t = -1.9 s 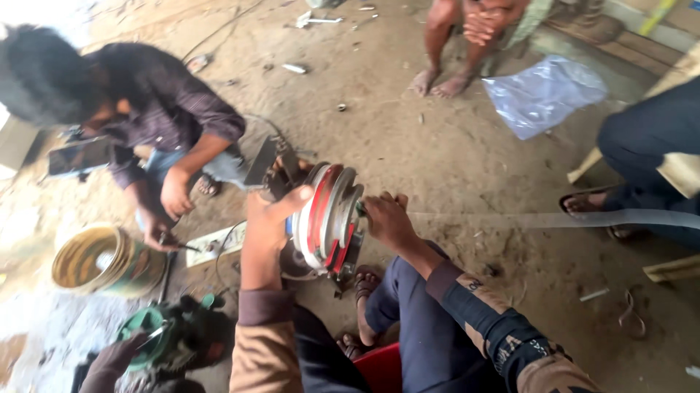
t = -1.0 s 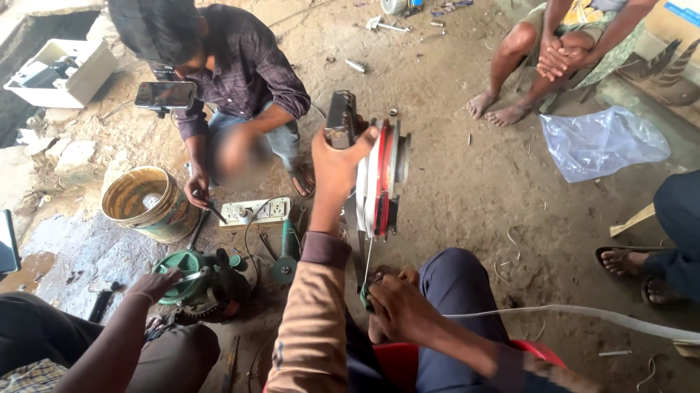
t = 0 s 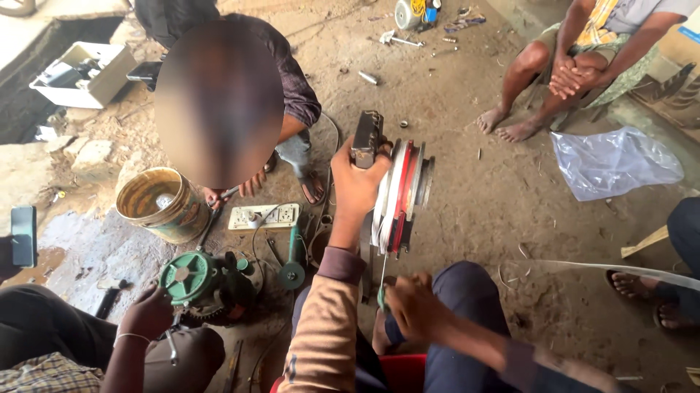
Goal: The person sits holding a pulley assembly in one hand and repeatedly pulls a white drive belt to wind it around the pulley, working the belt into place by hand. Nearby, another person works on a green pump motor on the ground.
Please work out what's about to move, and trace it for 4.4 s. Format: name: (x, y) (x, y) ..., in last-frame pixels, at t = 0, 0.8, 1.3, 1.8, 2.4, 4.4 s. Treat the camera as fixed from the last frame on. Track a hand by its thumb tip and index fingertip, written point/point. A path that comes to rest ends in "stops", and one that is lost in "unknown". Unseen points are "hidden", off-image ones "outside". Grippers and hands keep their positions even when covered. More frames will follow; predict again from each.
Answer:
thin white belt: (580, 265) (388, 263) (439, 278) (558, 311) (386, 274) (533, 247)
small green guide piece: (383, 296) (386, 281) (394, 266) (407, 241) (386, 316) (428, 130)
right hand: (394, 304)/(395, 303) (402, 285)/(396, 275) (430, 172)/(422, 166) (440, 230)/(439, 231) (419, 312)/(415, 306) (452, 160)/(445, 161)

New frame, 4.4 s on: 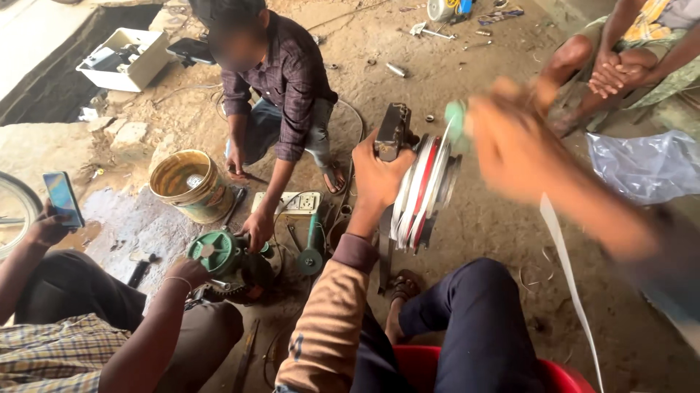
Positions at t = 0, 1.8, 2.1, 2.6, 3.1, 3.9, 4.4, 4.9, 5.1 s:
red and white pulley assembly: (420, 189) (412, 189) (417, 189) (404, 180) (377, 191) (403, 161) (433, 178) (431, 175) (436, 180)
thin white belt: (560, 249) (529, 205) (549, 229) (402, 291) (419, 313) (399, 275) (455, 121) (416, 265) (418, 264)
small green guide piece: (456, 122) (420, 226) (409, 246) (395, 271) (384, 289) (385, 353) (465, 101) (412, 299) (475, 162)
left hand: (408, 150)/(408, 138) (397, 150)/(394, 145) (401, 149)/(400, 143) (389, 140)/(387, 137) (357, 155)/(356, 150) (381, 120)/(378, 120) (420, 138)/(414, 131) (420, 135)/(413, 130) (425, 140)/(420, 132)
right hand: (480, 154)/(472, 155) (455, 226)/(454, 215) (434, 229)/(428, 221) outside (379, 282)/(380, 290) (388, 344)/(394, 358) (478, 113)/(479, 108) (431, 304)/(428, 299) (494, 180)/(486, 169)

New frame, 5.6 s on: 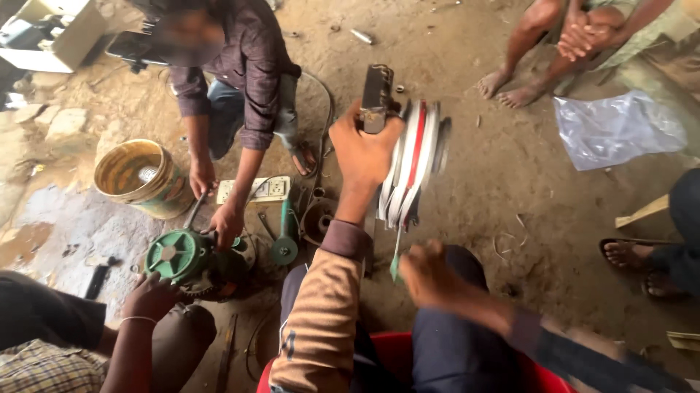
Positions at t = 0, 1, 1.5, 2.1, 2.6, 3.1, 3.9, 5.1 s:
red and white pulley assembly: (409, 162) (401, 164) (396, 159) (376, 160) (391, 158) (401, 158) (400, 156) (410, 158)
thin white belt: (398, 240) (413, 260) (424, 276) (572, 249) (562, 280) (525, 120) (615, 203) (581, 312)
small green guide piece: (395, 267) (440, 85) (418, 182) (375, 266) (387, 235) hidden hidden hidden
left hand: (395, 117)/(386, 111) (389, 115)/(369, 110) (383, 117)/(375, 112) (354, 118)/(346, 121) (373, 115)/(368, 112) (388, 112)/(380, 114) (385, 111)/(377, 111) (399, 111)/(393, 109)
right hand: (416, 270)/(414, 266) (456, 105)/(448, 94) (439, 204)/(434, 196) (392, 270)/(389, 262) (401, 232)/(401, 230) (430, 138)/(424, 126) (418, 177)/(420, 173) (447, 120)/(441, 109)

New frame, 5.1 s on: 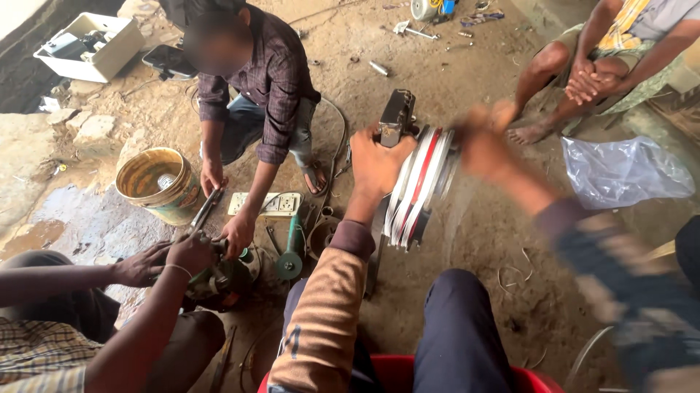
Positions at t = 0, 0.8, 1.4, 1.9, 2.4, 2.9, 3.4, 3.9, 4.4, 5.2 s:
red and white pulley assembly: (419, 183) (420, 183) (413, 190) (414, 190) (408, 183) (401, 180) (401, 184) (409, 189) stops
thin white belt: (585, 351) (550, 213) (578, 181) (517, 216) (444, 241) (391, 259) (547, 251) (600, 141) (558, 249) (651, 314)
small green guide piece: hidden hidden hidden (453, 130) (415, 219) (386, 287) (404, 250) (422, 195) (454, 99) (403, 238)
left hand: (411, 138)/(405, 135) (413, 138)/(402, 136) (402, 146)/(394, 149) (408, 145)/(396, 146) (398, 139)/(383, 138) (389, 135)/(383, 141) (390, 146)/(387, 140) (401, 143)/(389, 143) stops
right hand: (456, 150)/(451, 140) (430, 232)/(428, 230) (430, 224)/(429, 224) (455, 142)/(453, 128) (451, 215)/(449, 211) (406, 292)/(403, 289) (419, 246)/(413, 242) (448, 176)/(444, 168) (474, 148)/(468, 141) (440, 181)/(438, 178)

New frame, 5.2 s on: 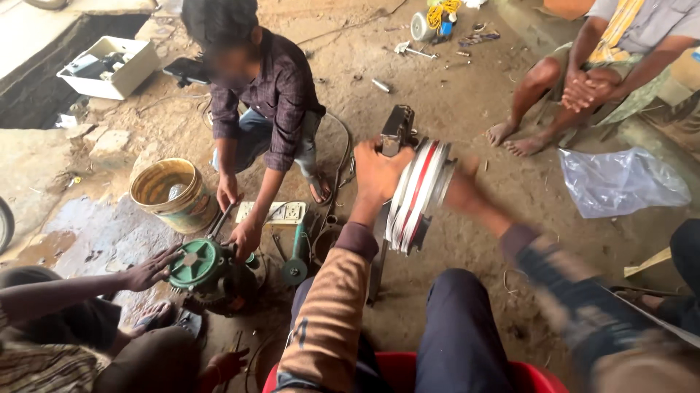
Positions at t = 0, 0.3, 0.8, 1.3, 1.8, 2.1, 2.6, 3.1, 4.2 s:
red and white pulley assembly: (416, 193) (404, 187) (409, 192) (409, 191) (407, 190) (399, 193) (406, 197) (407, 191) (416, 197)
thin white belt: (651, 317) (590, 323) (581, 317) (573, 312) (432, 134) (634, 265) (569, 174) (615, 313) (608, 267)
small green guide piece: (406, 243) (392, 283) (405, 241) (421, 190) (441, 126) (440, 133) (437, 143) (387, 272) hidden
left hand: (408, 150)/(396, 151) (392, 146)/(385, 152) (399, 147)/(391, 152) (398, 149)/(390, 153) (398, 151)/(389, 148) (385, 155)/(382, 153) (392, 157)/(380, 154) (393, 155)/(387, 157) (406, 154)/(398, 157)
right hand: (441, 190)/(439, 187) (412, 285)/(409, 284) (422, 259)/(417, 255) (449, 179)/(444, 172) (457, 161)/(452, 156) (419, 247)/(418, 239) (448, 159)/(441, 154) (414, 270)/(413, 258) (446, 188)/(440, 181)

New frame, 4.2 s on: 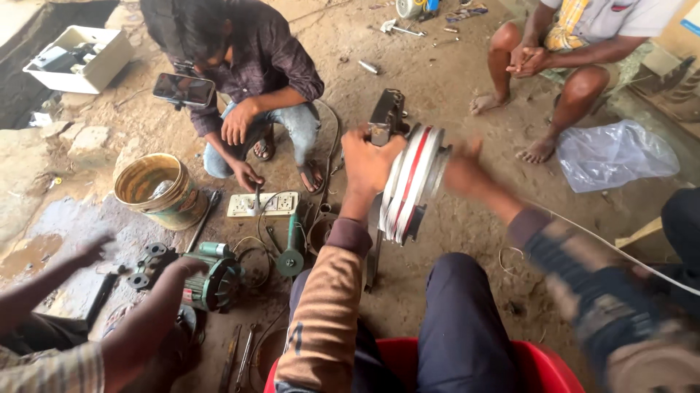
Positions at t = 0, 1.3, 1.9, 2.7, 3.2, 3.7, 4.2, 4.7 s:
red and white pulley assembly: (410, 181) (386, 162) (386, 135) (376, 145) (389, 169) (403, 171) stops
thin white belt: (602, 240) (617, 360) (553, 325) (385, 235) (600, 210) (441, 113) (516, 328) (575, 326)
small green guide piece: hidden (395, 237) (399, 247) (389, 274) (420, 181) (453, 82) (409, 245) (394, 267)
left hand: (399, 138)/(391, 141) (364, 121)/(344, 123) (366, 90)/(349, 86) (355, 96)/(346, 94) (373, 126)/(352, 123) (388, 125)/(364, 123) (389, 134)/(381, 131) (386, 136)/(380, 125)
right hand: (439, 170)/(433, 163) (399, 236)/(399, 236) (399, 245)/(401, 245) (402, 274)/(402, 275) (418, 213)/(410, 203) (469, 117)/(464, 115) (434, 253)/(428, 248) (411, 267)/(405, 264)

